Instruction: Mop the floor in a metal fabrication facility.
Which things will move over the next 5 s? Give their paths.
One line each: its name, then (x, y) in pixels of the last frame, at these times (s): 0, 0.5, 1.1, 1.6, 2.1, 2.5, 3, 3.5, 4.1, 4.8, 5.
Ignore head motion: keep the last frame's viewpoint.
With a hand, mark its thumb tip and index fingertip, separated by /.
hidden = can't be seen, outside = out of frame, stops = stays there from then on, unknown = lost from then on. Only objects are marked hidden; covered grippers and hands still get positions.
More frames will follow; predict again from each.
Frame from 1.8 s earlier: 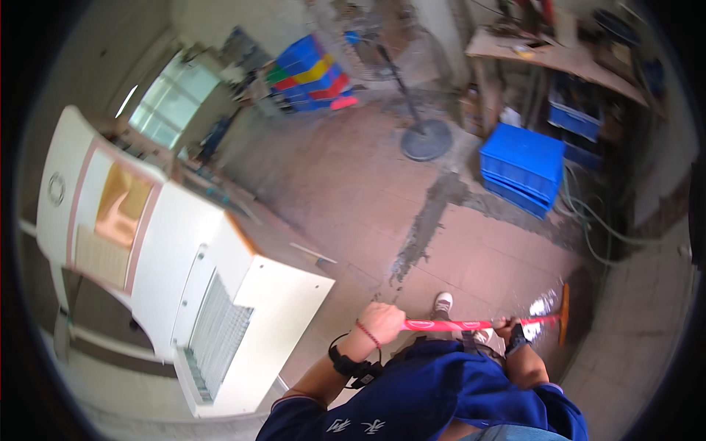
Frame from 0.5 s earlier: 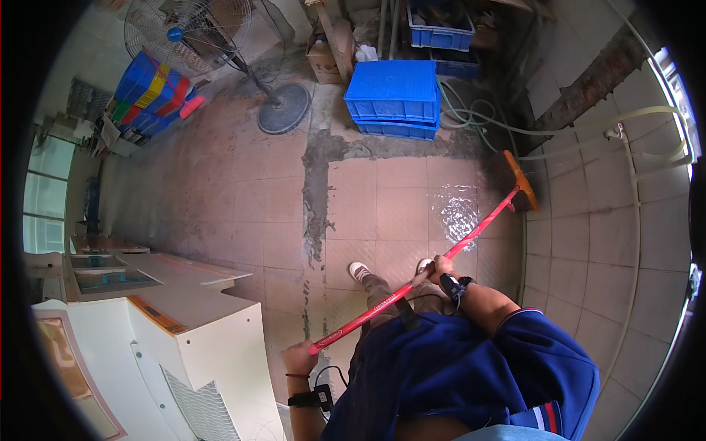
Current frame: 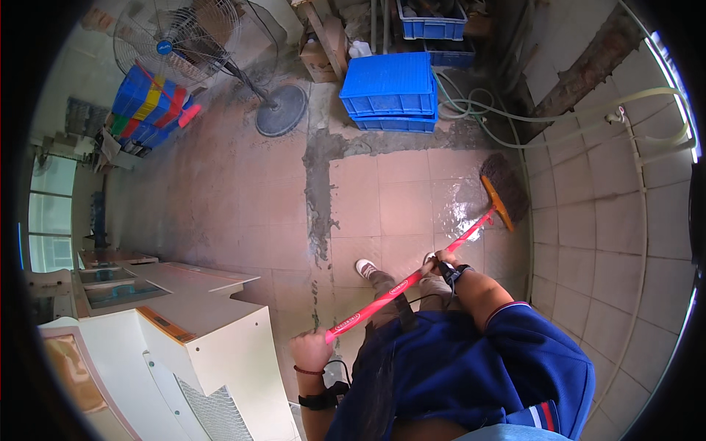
mop with red handle and orange head: (439, 259) (451, 259) (442, 259) (446, 262) (448, 273) (454, 284) (479, 308) (505, 310) (511, 317) stops
left hand: (327, 336)/(321, 338) (308, 335)/(303, 339) (326, 329)/(318, 330) (336, 346)/(324, 345) (353, 391)/(344, 388) (374, 392)/(369, 388) (425, 419)/(418, 417) (475, 423)/(469, 423) (492, 420)/(485, 420) (497, 417)/(493, 417) (499, 417)/(493, 419)
right hand: (433, 255)/(431, 256) (435, 261)/(433, 261) (437, 256)/(432, 258) (436, 262)/(431, 264) (435, 269)/(434, 273) (428, 292)/(427, 295) (458, 316)/(459, 317) (482, 316)/(482, 318) (489, 317)/(488, 320) (495, 314)/(494, 316) (495, 313)/(493, 318)

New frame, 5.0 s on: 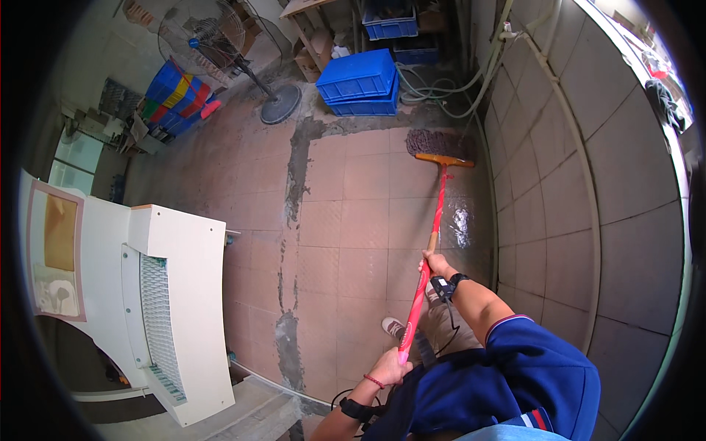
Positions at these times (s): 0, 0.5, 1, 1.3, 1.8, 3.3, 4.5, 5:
mop with red handle and orange head: (432, 240) (429, 247) (428, 241) (424, 248) (426, 254) (406, 256) (382, 237) (384, 225)
left hand: (409, 363)/(403, 365) (393, 373)/(390, 369) (375, 370)/(370, 365) (365, 365)/(361, 361) (372, 365)/(367, 360) (333, 354)/(330, 351) (307, 320)/(306, 319) (290, 326)/(289, 325)
right hand: (424, 251)/(422, 258) (418, 261)/(418, 265) (415, 258)/(416, 258) (410, 264)/(411, 266) (414, 271)/(415, 272) (396, 264)/(397, 268) (386, 241)/(388, 248) (383, 227)/(382, 238)

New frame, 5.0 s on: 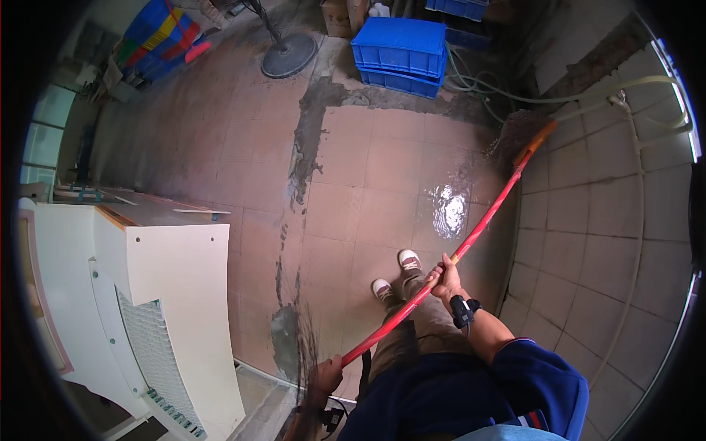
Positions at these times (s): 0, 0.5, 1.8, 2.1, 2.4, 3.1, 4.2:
mop with red handle and orange head: (455, 258) (452, 249) (450, 250) (441, 252) (434, 254) (449, 252) (486, 275)
left hand: (340, 366)/(338, 365) (369, 364)/(364, 359) (336, 339)/(335, 337) (327, 340)/(326, 337) (348, 351)/(343, 346) (360, 363)/(356, 357) (458, 390)/(448, 386)
right hand: (445, 254)/(444, 267) (445, 248)/(444, 255) (437, 250)/(436, 253) (425, 253)/(424, 256) (421, 265)/(422, 269) (435, 253)/(435, 257) (465, 281)/(464, 286)

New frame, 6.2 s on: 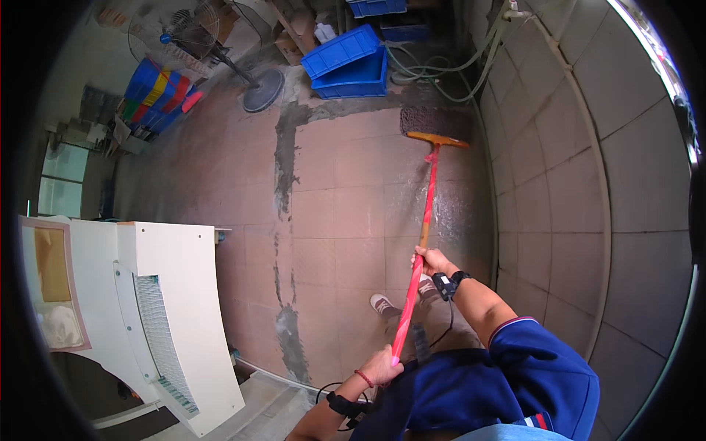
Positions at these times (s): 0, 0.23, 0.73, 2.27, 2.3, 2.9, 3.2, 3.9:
mop with red handle and orange head: (425, 235) (423, 235) (409, 250) (320, 179) (316, 175) (328, 94) (332, 94) (333, 102)
metal faucet handle: (513, 9) (513, 9) (513, 9) (513, 9) (513, 9) (528, 20) (528, 18) (534, 26)
left hand: (398, 363)/(389, 357) (395, 365)/(387, 357) (333, 356)/(331, 347) (235, 233)/(235, 230) (233, 226)/(233, 223) (224, 109)/(225, 107) (226, 103)/(227, 101) (224, 109)/(227, 107)
right hand: (418, 248)/(416, 254) (416, 248)/(413, 253) (397, 259)/(395, 263) (429, 177)/(429, 182) (439, 170)/(441, 175) (523, 38)/(528, 39) (534, 28)/(556, 41) (449, 73)/(456, 81)

